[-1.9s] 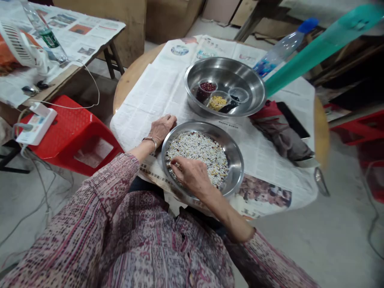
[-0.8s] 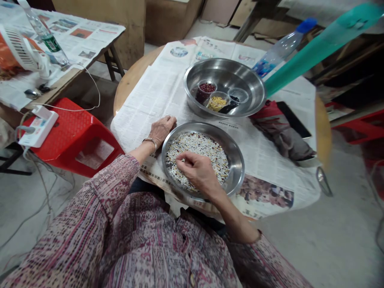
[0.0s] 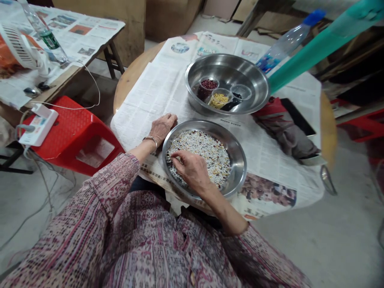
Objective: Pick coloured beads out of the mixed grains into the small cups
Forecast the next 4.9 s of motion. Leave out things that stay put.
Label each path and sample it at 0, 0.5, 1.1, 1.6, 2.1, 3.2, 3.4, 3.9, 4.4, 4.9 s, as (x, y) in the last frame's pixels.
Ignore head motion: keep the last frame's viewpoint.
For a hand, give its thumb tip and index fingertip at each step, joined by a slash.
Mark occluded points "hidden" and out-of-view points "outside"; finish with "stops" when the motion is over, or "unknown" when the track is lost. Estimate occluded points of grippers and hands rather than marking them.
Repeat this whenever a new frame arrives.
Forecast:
right hand: (174, 158)/(169, 158) (173, 160)/(171, 162) (190, 152)/(191, 154) (174, 160)/(172, 163) (173, 161)/(172, 162) (191, 154)/(198, 158) (196, 153)/(201, 157) (199, 149)/(198, 158) (209, 144)/(207, 146) (206, 145)/(200, 144)

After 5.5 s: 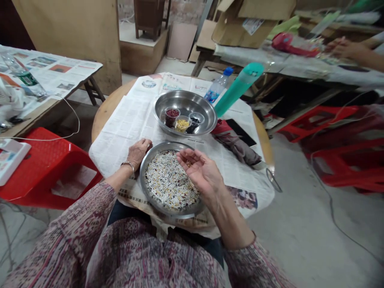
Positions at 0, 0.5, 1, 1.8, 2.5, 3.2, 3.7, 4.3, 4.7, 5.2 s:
right hand: (193, 151)/(191, 150) (198, 92)/(185, 104) (197, 95)/(180, 103) (165, 160)/(160, 160) (159, 179)/(157, 180) (177, 178)/(174, 179) (167, 173)/(166, 176) (178, 170)/(179, 169) (169, 173)/(165, 173) (163, 172)/(159, 175)

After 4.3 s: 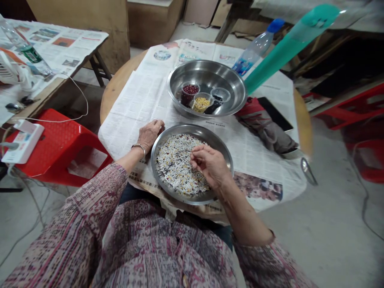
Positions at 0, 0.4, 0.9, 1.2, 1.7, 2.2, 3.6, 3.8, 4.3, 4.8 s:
right hand: (193, 154)/(194, 153) (181, 157)/(177, 158) (174, 157)/(170, 159) (174, 157)/(170, 162) (190, 150)/(192, 149) (178, 155)/(179, 158) (172, 162)/(171, 160) (172, 161)/(172, 161) (173, 158)/(174, 163) (180, 154)/(184, 160)

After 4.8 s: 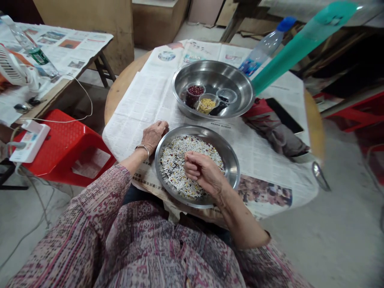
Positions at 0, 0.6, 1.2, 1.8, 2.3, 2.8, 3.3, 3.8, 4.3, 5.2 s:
small handful of yellow beads: hidden hidden hidden hidden hidden (205, 159) (202, 151) (229, 89) hidden hidden
left hand: (165, 129)/(168, 129) (165, 129)/(168, 130) (166, 129)/(168, 129) (166, 129)/(168, 129) (164, 129)/(166, 129) (164, 128)/(165, 128) (163, 129)/(165, 129) (163, 129)/(164, 129) (163, 130)/(164, 130) (185, 154)/(191, 138)
right hand: (184, 156)/(189, 162) (180, 160)/(180, 166) (174, 165)/(170, 165) (172, 165)/(171, 166) (194, 154)/(200, 158) (204, 151)/(202, 147) (212, 135)/(200, 135) (255, 61)/(218, 77) (236, 61)/(206, 74) (197, 166)/(198, 155)

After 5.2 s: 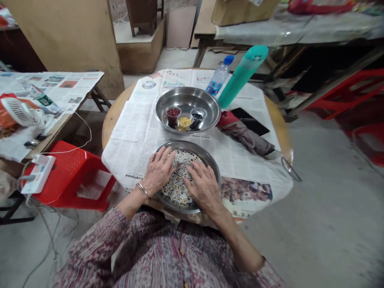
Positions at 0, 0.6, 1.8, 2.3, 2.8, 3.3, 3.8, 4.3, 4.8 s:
left hand: (174, 167)/(176, 154) (181, 178)/(182, 163) (186, 200)/(184, 198) (193, 194)/(200, 172) (185, 173)/(187, 173) (177, 165)/(183, 156) (184, 181)/(185, 182) (162, 177)/(169, 169) (179, 161)/(190, 155)
right hand: (185, 177)/(185, 167) (187, 178)/(186, 165) (199, 181)/(190, 175) (204, 177)/(196, 169) (201, 175)/(196, 166) (180, 179)/(187, 163) (184, 179)/(189, 164) stops

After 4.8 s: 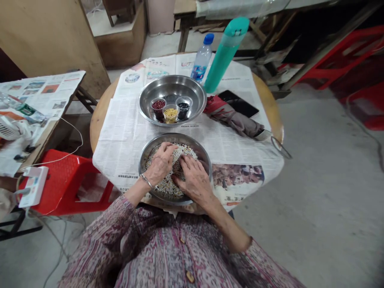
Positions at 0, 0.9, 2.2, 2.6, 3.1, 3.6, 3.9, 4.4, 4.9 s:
left hand: (168, 156)/(178, 149) (167, 186)/(170, 186) (162, 173)/(167, 172) (173, 166)/(173, 165) (172, 165)/(173, 167) (171, 162)/(173, 162) (173, 158)/(178, 156) (168, 159)/(173, 159) (173, 171)/(174, 171)

